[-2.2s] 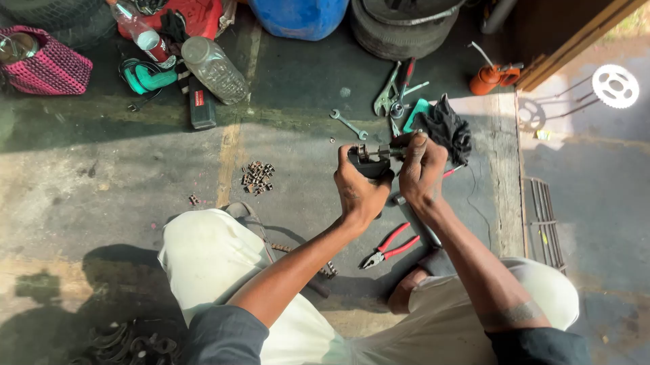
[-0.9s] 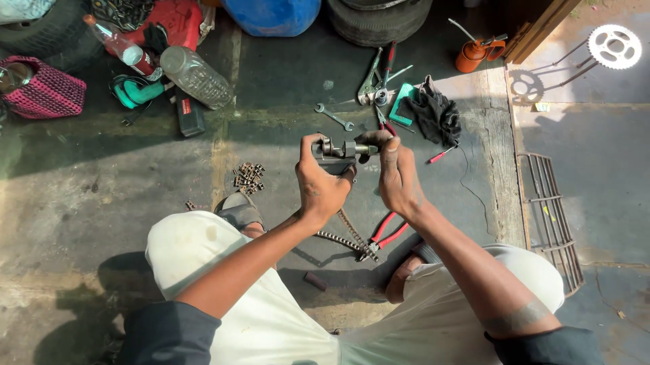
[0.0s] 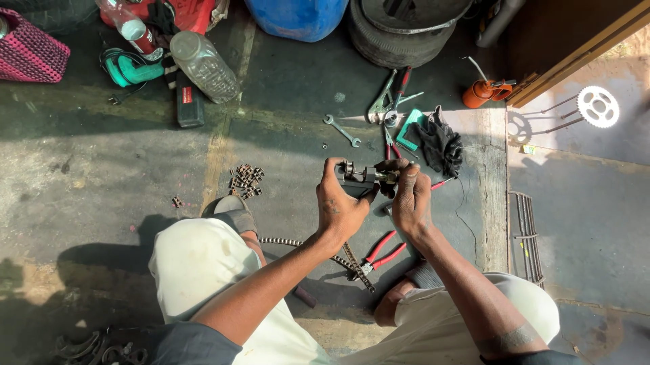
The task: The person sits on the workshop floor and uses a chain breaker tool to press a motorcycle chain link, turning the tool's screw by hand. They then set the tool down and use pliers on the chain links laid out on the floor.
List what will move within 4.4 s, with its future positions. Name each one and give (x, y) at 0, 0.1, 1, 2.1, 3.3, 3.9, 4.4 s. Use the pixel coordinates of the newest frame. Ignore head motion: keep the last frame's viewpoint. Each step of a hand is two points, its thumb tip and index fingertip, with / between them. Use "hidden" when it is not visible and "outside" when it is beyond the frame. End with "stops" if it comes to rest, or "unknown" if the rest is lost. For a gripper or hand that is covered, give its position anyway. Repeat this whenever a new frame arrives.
metal chain breaker tool: (360, 177) (360, 176) (363, 182) (366, 204) (350, 189) (359, 167) (355, 169)
length of motorcycle chain: (345, 262) (346, 262) (351, 269) (365, 264) (354, 248) (345, 253) (344, 266)
left hand: (376, 188)/(351, 164) (374, 188)/(350, 165) (378, 191)/(357, 177) (378, 219)/(355, 199) (360, 200)/(340, 181) (372, 171)/(346, 156) (364, 167)/(346, 151)
right hand: (414, 165)/(379, 169) (414, 165)/(379, 170) (406, 163)/(380, 172) (411, 188)/(380, 203) (398, 178)/(370, 176) (408, 155)/(378, 157) (401, 149)/(394, 173)

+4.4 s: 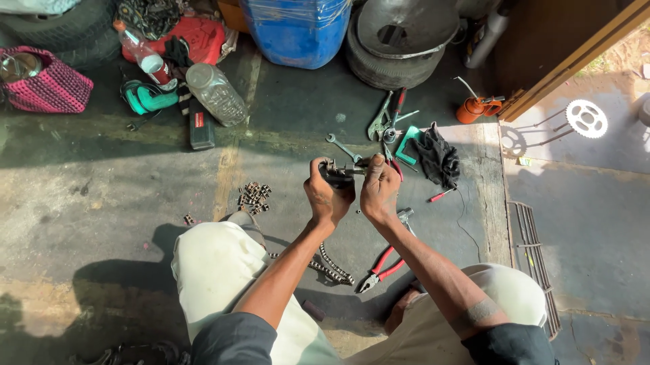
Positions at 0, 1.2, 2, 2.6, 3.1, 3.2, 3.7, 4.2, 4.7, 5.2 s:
metal chain breaker tool: (338, 174) (343, 187) (342, 179) (342, 178) (340, 176) stops
length of motorcycle chain: (331, 268) (327, 257) (320, 261) stops
left hand: (347, 173)/(329, 159) (349, 200)/(330, 178) (349, 200)/(333, 173) (351, 197)/(335, 173) (347, 196)/(334, 169) (346, 195)/(333, 169) (345, 197)/(324, 165) stops
right hand: (379, 154)/(375, 178) (387, 167)/(357, 180) (375, 176)/(374, 163) (365, 192)/(372, 161) (368, 194)/(371, 173) (367, 196)/(371, 171) (368, 200)/(368, 173) (364, 203)/(370, 176) (364, 197)/(368, 180) (365, 197)/(368, 180)

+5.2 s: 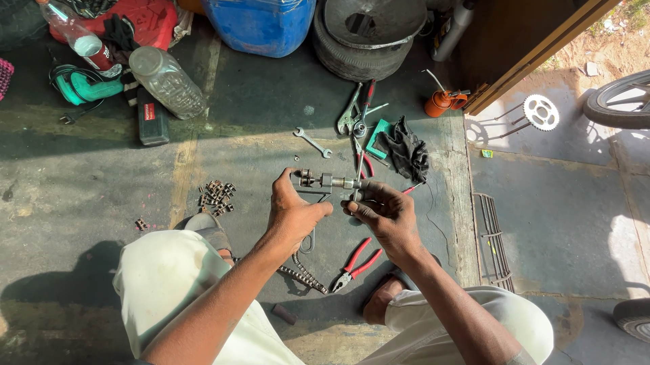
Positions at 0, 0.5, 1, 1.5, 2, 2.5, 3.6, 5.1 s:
metal chain breaker tool: (321, 182) (321, 183) (322, 182) (330, 189) (335, 183) (334, 166) (353, 146) (330, 210)
length of motorcycle chain: (306, 277) (306, 277) (306, 277) (308, 280) (313, 279) (317, 279) (324, 296) (324, 294)
left hand: (330, 209)/(309, 175) (330, 209)/(308, 175) (331, 210)/(308, 176) (333, 210)/(313, 183) (343, 199)/(325, 176) (345, 174)/(325, 159) (366, 151)/(344, 137) (354, 228)/(307, 184)
right hand: (352, 207)/(354, 188) (354, 206)/(353, 191) (357, 198)/(352, 191) (363, 198)/(360, 192) (380, 168)/(350, 175) (378, 148)/(349, 156) (403, 133)/(373, 145) (356, 263)/(345, 193)

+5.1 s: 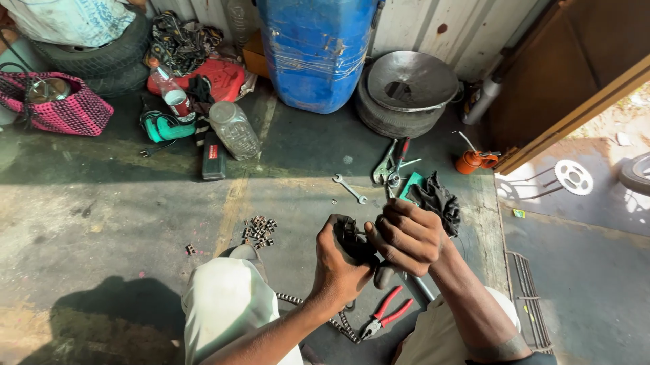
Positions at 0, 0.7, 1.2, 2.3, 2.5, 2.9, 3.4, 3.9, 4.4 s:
metal chain breaker tool: (353, 241) (347, 215) (363, 214) (349, 213) (346, 208) (347, 214) (347, 225) (353, 213) (350, 217)
length of motorcycle chain: (342, 323) (347, 309) (343, 310) (349, 316) (346, 313) (334, 321) (331, 328) (340, 323) (343, 327)
left hand: (374, 263)/(334, 219) (365, 232)/(348, 211) (371, 233)/(348, 205) (358, 220)/(341, 208) (360, 217)/(341, 203) (354, 221)/(337, 206) (361, 229)/(345, 222) (364, 222)/(348, 212) (363, 217)/(346, 217)
right hand: (374, 284)/(368, 224) (370, 198)/(371, 206) (378, 236)/(383, 201) (370, 209)/(374, 200) (365, 204)/(369, 198) (370, 208)/(371, 209) (372, 221)/(367, 214) (386, 214)/(376, 198) (377, 218)/(381, 212)

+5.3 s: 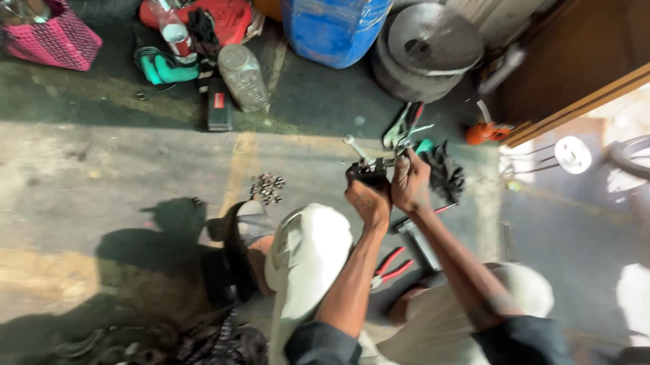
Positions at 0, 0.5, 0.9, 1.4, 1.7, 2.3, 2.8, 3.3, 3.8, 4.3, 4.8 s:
metal chain breaker tool: (372, 171) (389, 198) (395, 191) (383, 178) (375, 173) (345, 180) (347, 200) (346, 198) (346, 196) (348, 189) (346, 194)
length of motorcycle chain: (349, 259) (340, 250) (362, 281) (369, 271) (357, 263) (340, 249) (306, 222) (304, 214) (307, 215) (344, 254) (302, 239)
small red-handled needle-nose pliers: hidden (396, 169) (396, 169) (396, 169) (396, 169) (396, 169) (396, 169) (381, 167) (374, 185) (410, 125) (391, 214)
left hand: (381, 174)/(368, 170) (392, 205)/(373, 186) (402, 203)/(384, 178) (399, 190)/(374, 169) (390, 185)/(365, 166) (359, 187)/(331, 175) (359, 210)/(335, 195) (358, 208)/(337, 197) (357, 206)/(333, 191) (358, 203)/(317, 183) (357, 207)/(330, 193)
right hand: (403, 155)/(400, 158) (432, 196)/(412, 187) (432, 203)/(422, 179) (400, 193)/(404, 186) (458, 166)/(467, 138) (395, 125)/(397, 139) (363, 176)/(365, 175) (366, 181)/(385, 173) (378, 176)/(373, 188) (401, 132)/(397, 139) (396, 223)/(396, 218)

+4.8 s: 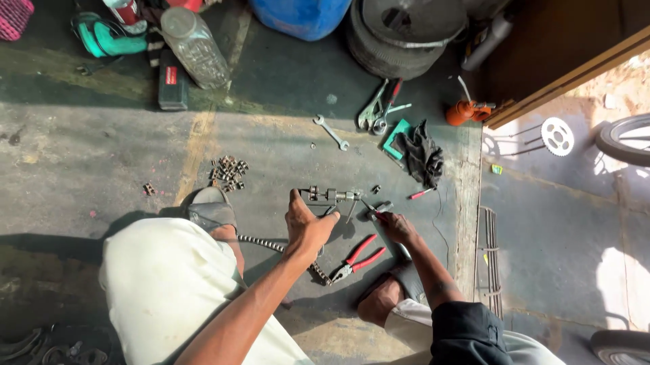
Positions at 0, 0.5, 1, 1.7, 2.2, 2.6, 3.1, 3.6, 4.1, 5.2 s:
metal chain breaker tool: (325, 198) (334, 206) (330, 201) (337, 194) (328, 189) (329, 188) (329, 188) (329, 188) (325, 189) (313, 205)
length of motorcycle chain: (274, 246) (288, 243) (285, 248) (276, 255) (308, 277) (310, 277) (310, 277) (310, 275) (312, 274) (282, 248)
large red-handled combination pliers: (353, 262) (355, 266) (358, 262) (383, 251) (371, 240) (369, 238) stops
small red-handled needle-nose pliers: (373, 211) (353, 232) stops
left hand: (336, 214)/(307, 194) (344, 222)/(308, 196) (342, 218)/(312, 198) (350, 213)/(309, 189) (344, 210)/(317, 196) (347, 209)/(321, 196) (346, 209)/(319, 194) (346, 208)/(318, 197) (342, 209)/(318, 202) (327, 215)/(323, 224)
right hand: (378, 219)/(378, 213) (354, 256)/(342, 244) (365, 265)/(368, 255) (385, 251)/(382, 252) (369, 254)/(369, 235) (367, 251)/(375, 222) (371, 250)/(380, 222) (371, 249)/(379, 220) (364, 252)/(374, 232) (386, 256)/(387, 226)

